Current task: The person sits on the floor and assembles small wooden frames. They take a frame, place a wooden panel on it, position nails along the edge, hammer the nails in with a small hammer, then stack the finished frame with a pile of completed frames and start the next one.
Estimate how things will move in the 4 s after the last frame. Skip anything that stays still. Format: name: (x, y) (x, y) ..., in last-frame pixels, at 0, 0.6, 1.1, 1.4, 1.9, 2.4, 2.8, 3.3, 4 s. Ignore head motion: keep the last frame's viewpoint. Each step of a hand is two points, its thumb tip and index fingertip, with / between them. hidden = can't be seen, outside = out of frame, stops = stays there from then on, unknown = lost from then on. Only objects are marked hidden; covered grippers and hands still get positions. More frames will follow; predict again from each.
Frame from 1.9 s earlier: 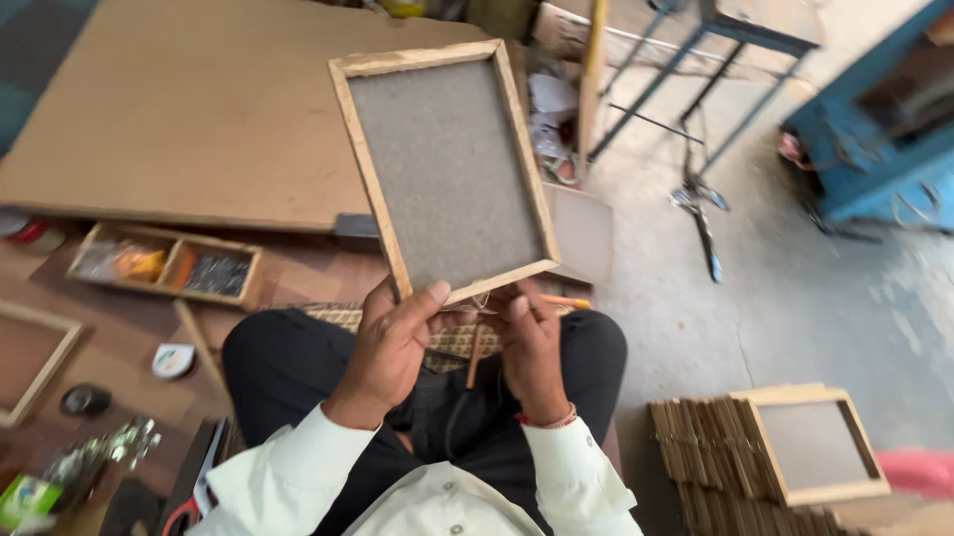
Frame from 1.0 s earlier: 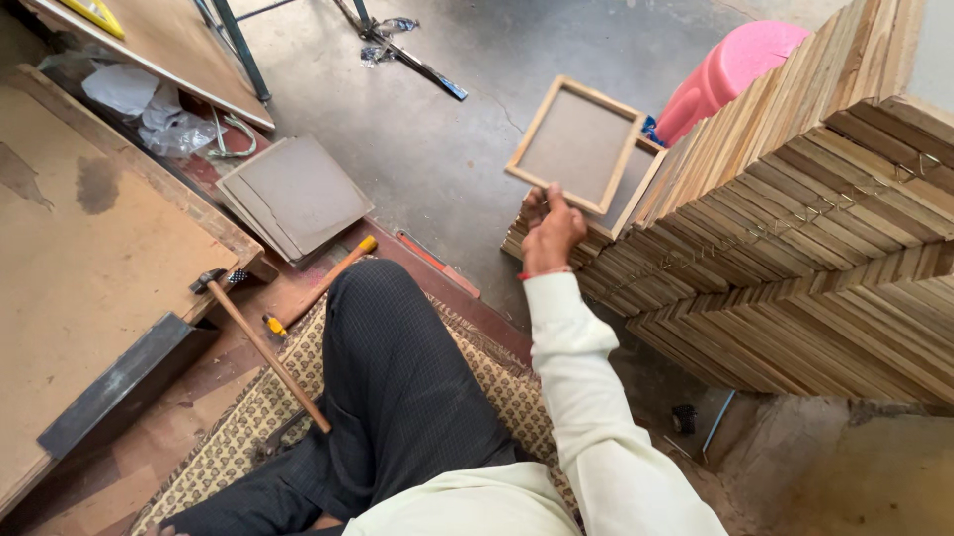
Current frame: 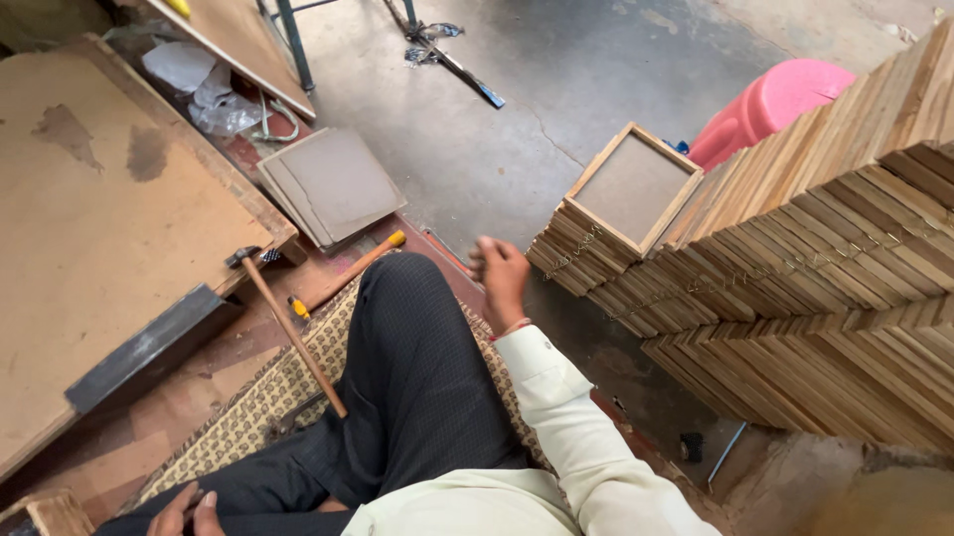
open wooden frame: outside outside outside outside outside (36, 398) (82, 364) (97, 339) (134, 305)
left hand: (208, 472)/(199, 468) outside outside outside outside (7, 509)/(5, 467) (114, 469)/(78, 431) (107, 460)/(53, 449) (145, 427)/(109, 428)
right hand: (483, 240)/(478, 242) (412, 249)/(424, 219) (407, 230)/(412, 202) (396, 224)/(401, 200) (343, 274)/(349, 252) (251, 318)/(238, 299) (278, 300)/(266, 278) (277, 302)/(260, 278) (276, 289)/(270, 269)

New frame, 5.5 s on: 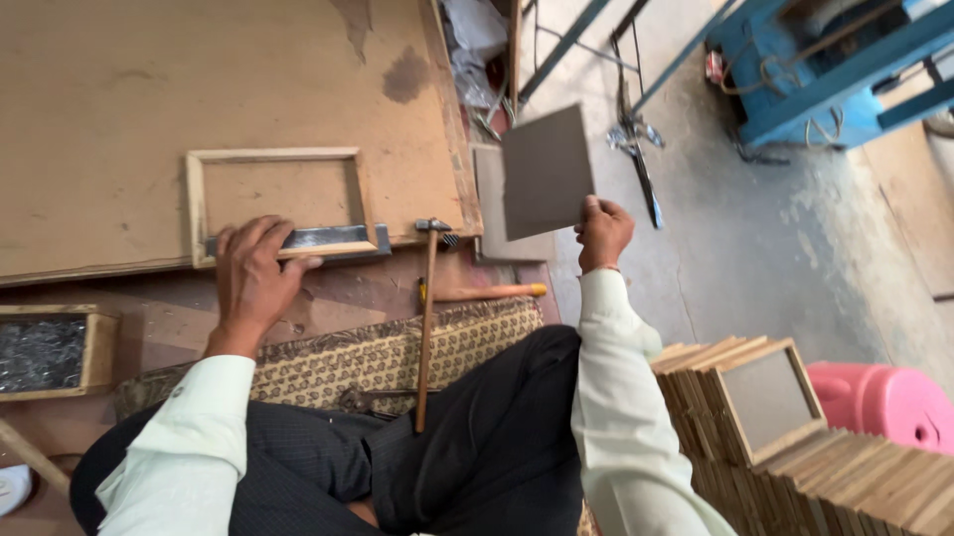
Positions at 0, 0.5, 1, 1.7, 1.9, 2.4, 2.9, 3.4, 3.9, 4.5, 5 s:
wood-grain panel with grey back: (547, 171) (301, 185) (288, 198) (288, 201) (287, 200) (285, 204) (278, 203) (274, 202) (278, 199) (277, 188) (278, 188)
left hand: (310, 256)/(287, 225) (229, 237)/(222, 219) (234, 265)/(211, 235) (221, 264)/(210, 244) (220, 263)/(210, 243) (218, 264)/(208, 246) (211, 271)/(193, 252) (205, 273)/(188, 255) (211, 262)/(189, 239) (208, 249)/(194, 228) (67, 343)/(58, 333)
right hand: (583, 195)/(580, 200) (385, 243)/(381, 224) (374, 248)/(376, 233) (376, 247)/(375, 237) (377, 248)/(376, 238) (371, 250)/(369, 237) (354, 257)/(353, 238) (350, 254)/(347, 236) (351, 250)/(349, 232) (351, 241)/(353, 225) (358, 240)/(357, 224)

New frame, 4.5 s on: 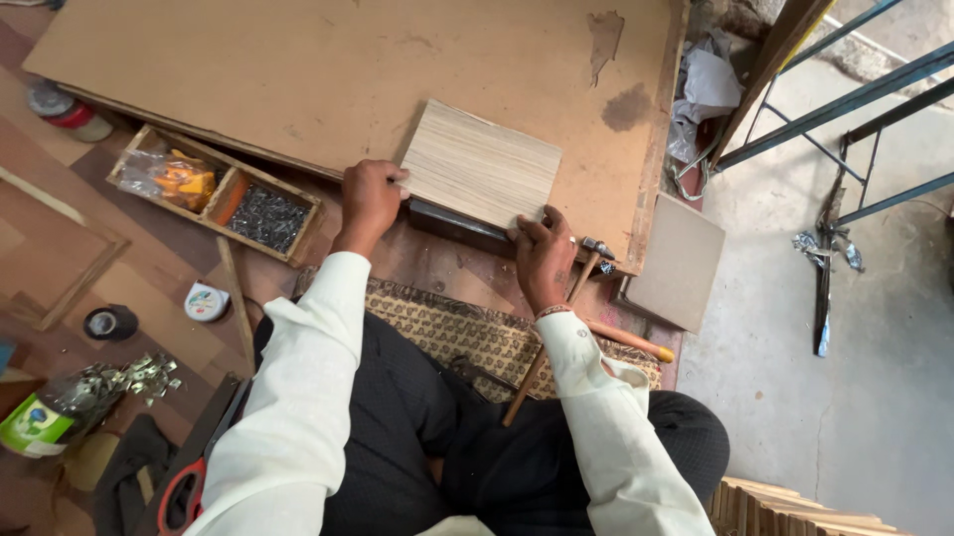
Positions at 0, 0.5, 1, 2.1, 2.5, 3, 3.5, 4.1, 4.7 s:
left hand: (406, 191)/(405, 171) (281, 220)/(280, 210) (285, 223)/(289, 222) (468, 246)/(467, 235) (448, 261)/(456, 257) (457, 279)/(470, 257) (452, 266)/(459, 265) (471, 270)/(476, 261) (493, 242)/(498, 240)

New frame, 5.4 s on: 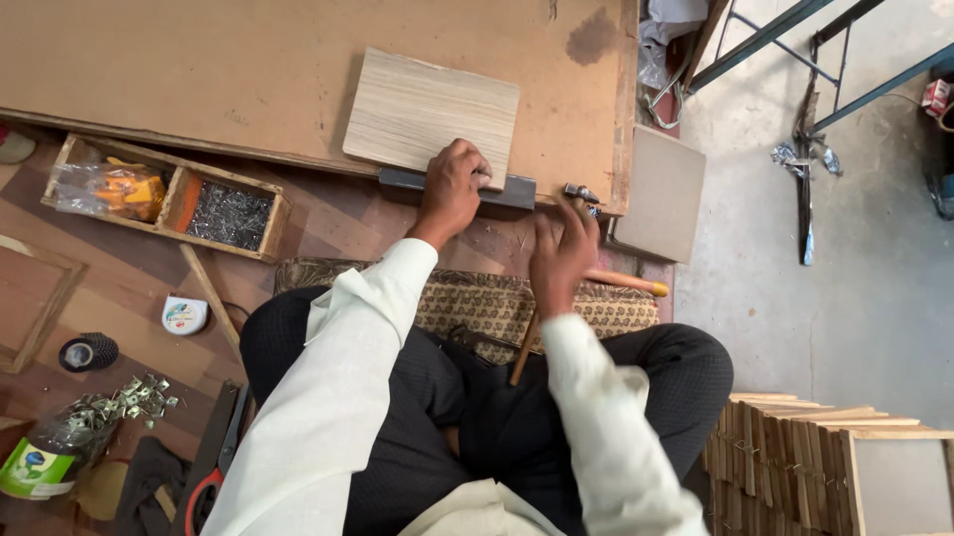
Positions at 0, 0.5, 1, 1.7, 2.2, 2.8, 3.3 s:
small wooden-handled hammer: (535, 313) (549, 291) (518, 258) (505, 262) (529, 250) (531, 234) (503, 256)
left hand: (483, 174)/(483, 174) (485, 179)/(486, 178) (481, 182)/(485, 180) (474, 179)/(483, 177) (469, 172)/(473, 171) (458, 171)/(462, 170) (458, 172)/(464, 167)
right hand: (534, 222)/(548, 204) (545, 306)/(529, 304) (512, 316)/(517, 306) (513, 312)/(523, 295) (520, 313)/(527, 296) (526, 310)/(532, 289) (517, 310)/(525, 293)

